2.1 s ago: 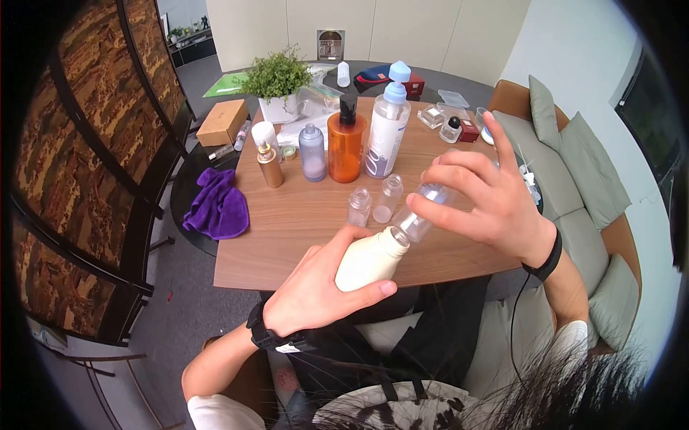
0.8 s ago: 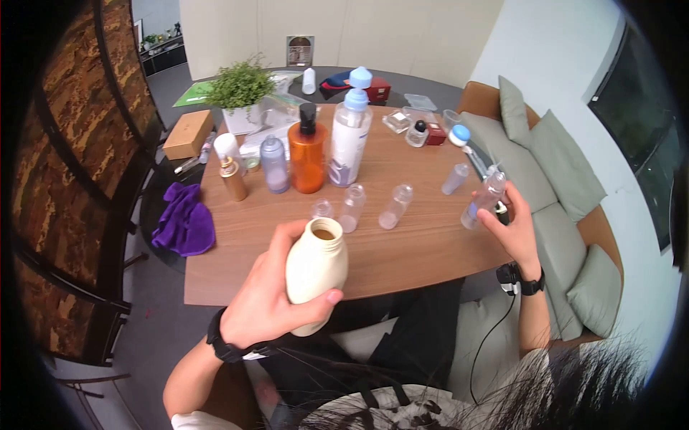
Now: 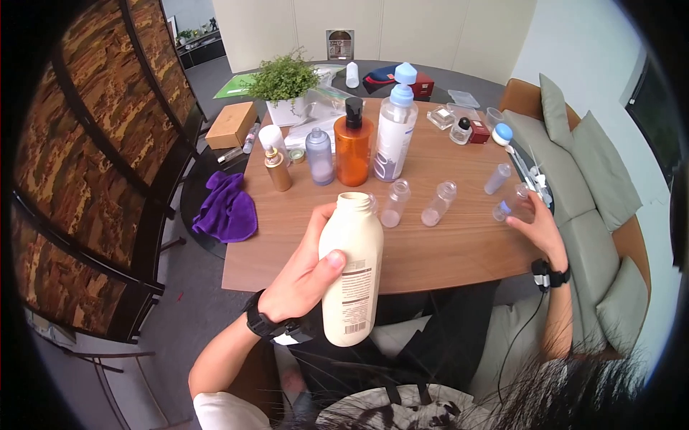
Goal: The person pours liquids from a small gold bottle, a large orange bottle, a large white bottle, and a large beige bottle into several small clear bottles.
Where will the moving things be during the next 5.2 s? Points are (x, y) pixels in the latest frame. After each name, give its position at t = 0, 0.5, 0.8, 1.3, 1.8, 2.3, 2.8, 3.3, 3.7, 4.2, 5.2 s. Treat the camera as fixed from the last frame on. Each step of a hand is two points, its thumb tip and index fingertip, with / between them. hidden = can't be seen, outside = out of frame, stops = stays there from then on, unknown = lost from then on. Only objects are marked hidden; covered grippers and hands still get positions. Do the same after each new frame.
large beige bottle: (351, 269) (352, 267) (351, 252) (355, 244) (351, 249) (351, 249) (359, 243) (380, 259) (383, 263) (385, 263) (360, 240)
small clear bottle: (438, 204) (438, 204) (438, 204) (439, 203) (438, 204) (438, 205) (452, 201) (453, 217) (464, 194) (471, 185) (513, 230)
left hand: (345, 255)/(347, 208) (365, 318)/(349, 210) (376, 306)/(350, 210) (371, 292)/(353, 214) (343, 306)/(349, 201) (345, 302)/(345, 197) (353, 297)/(351, 216) (367, 308)/(371, 234) (371, 313)/(373, 238) (373, 314)/(374, 238) (366, 298)/(351, 214)
right hand: (511, 219)/(524, 191) (473, 237)/(482, 184) (452, 231)/(459, 178) (438, 219)/(439, 181) (436, 216)/(436, 189) (437, 218)/(435, 192) (449, 217)/(451, 186) (468, 232)/(447, 202) (457, 219)/(435, 227) (460, 213)/(439, 225) (509, 237)/(525, 215)

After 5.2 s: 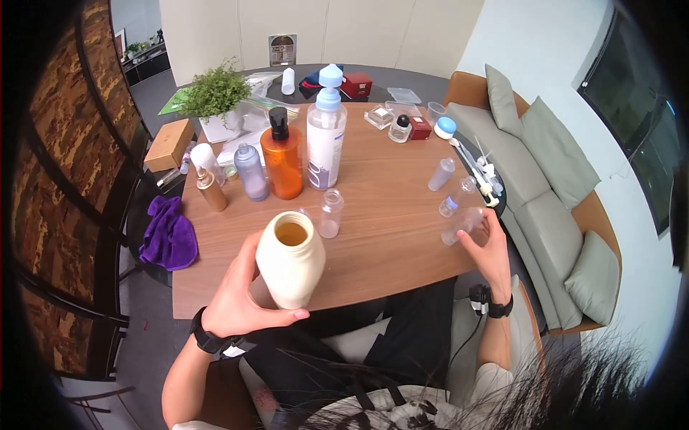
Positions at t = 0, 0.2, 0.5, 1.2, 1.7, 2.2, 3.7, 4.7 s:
large beige bottle: (291, 260) (285, 258) (287, 249) (301, 261) (311, 269) (313, 270) (300, 267) (233, 223)
small clear bottle: (329, 214) (329, 214) (329, 214) (364, 196) (375, 180) (375, 187) (467, 244) (472, 241)
small clear bottle: (301, 212) (301, 212) (301, 212) (301, 212) (301, 212) (301, 212) (301, 212) (300, 231)
left hand: (307, 318)/(281, 233) (303, 314)/(275, 228) (304, 310)/(274, 222) (307, 312)/(286, 243) (314, 320)/(296, 251) (316, 321)/(298, 251) (304, 323)/(282, 235) (249, 282)/(221, 201)
right hand: (458, 233)/(474, 209) (463, 234)/(483, 206) (445, 251)/(462, 199) (361, 221)/(351, 181) (383, 200)/(350, 205) (381, 204)/(349, 205) (459, 251)/(473, 233) (302, 245)/(308, 212)

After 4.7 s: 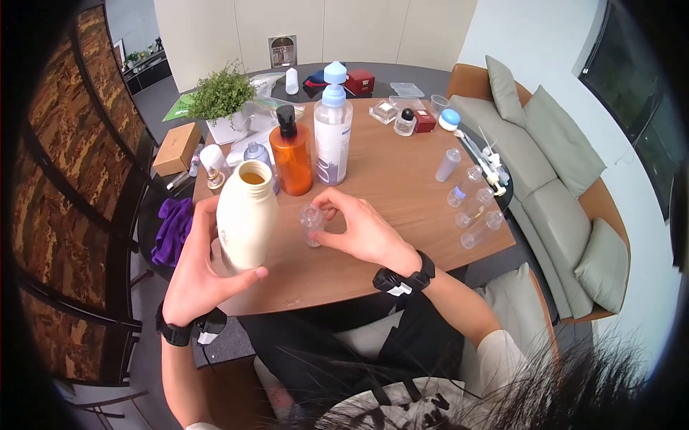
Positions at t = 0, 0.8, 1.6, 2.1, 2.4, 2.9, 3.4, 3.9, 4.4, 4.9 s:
large beige bottle: (247, 217) (299, 257) (309, 261) (301, 254) (300, 250) (308, 255) (316, 256) (324, 252) (347, 272) (358, 291)
small clear bottle: (312, 225) (353, 200) (361, 208) (509, 227) (506, 226) stops
beige pump with tube: (491, 175) (491, 175) (491, 175) (491, 175) (491, 175) (491, 175) (500, 171) (515, 264) (504, 261) (407, 261)
left hand: (264, 275)/(233, 198) (298, 305)/(281, 238) (307, 311)/(289, 238) (315, 308)/(285, 225) (317, 298)/(287, 222) (323, 302)/(298, 229) (323, 303)/(301, 232) (325, 293)/(298, 229) (337, 310)/(319, 246) (359, 337)/(342, 262)
right hand: (314, 238)/(319, 206) (374, 204)/(343, 207) (388, 208)/(362, 197) (504, 240)/(515, 208) (499, 232)/(509, 214) (518, 201)/(515, 180) (512, 191)/(512, 179) (551, 290)/(547, 280) (547, 282)/(542, 232) (397, 306)/(364, 208)

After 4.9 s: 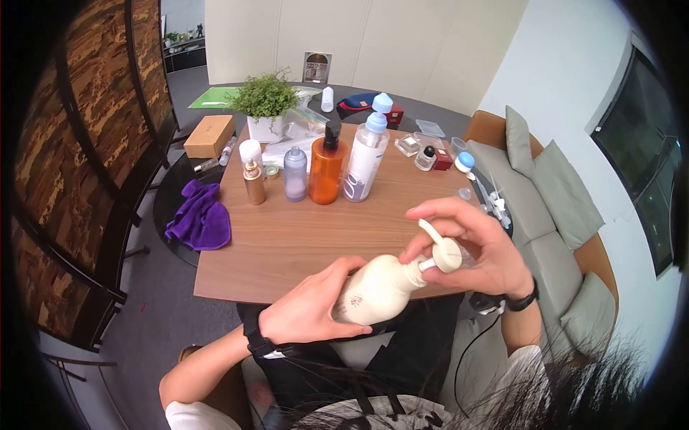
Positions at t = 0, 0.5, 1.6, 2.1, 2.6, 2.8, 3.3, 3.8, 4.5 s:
large beige bottle: (375, 291) (379, 294) (376, 286) (377, 287) (380, 294) (380, 300) (382, 312) (380, 298) (384, 296)
beige pump with tube: (434, 258) (426, 247) (419, 235) (419, 233) (424, 244) (424, 253) (431, 252) (425, 237) (441, 263)
left hand: (369, 334)/(365, 264) (373, 334)/(367, 267) (374, 330)/(370, 258) (374, 332)/(372, 258) (375, 338)/(376, 264) (373, 341)/(378, 269) (367, 363)/(385, 285) (370, 353)/(381, 277) (378, 340)/(376, 270)
right hand: (420, 295)/(406, 213) (399, 309)/(402, 181) (408, 286)/(415, 196) (410, 281)/(424, 181) (411, 300)/(394, 223) (409, 308)/(387, 253) (417, 314)/(393, 261) (419, 297)/(385, 240) (404, 309)/(380, 233)

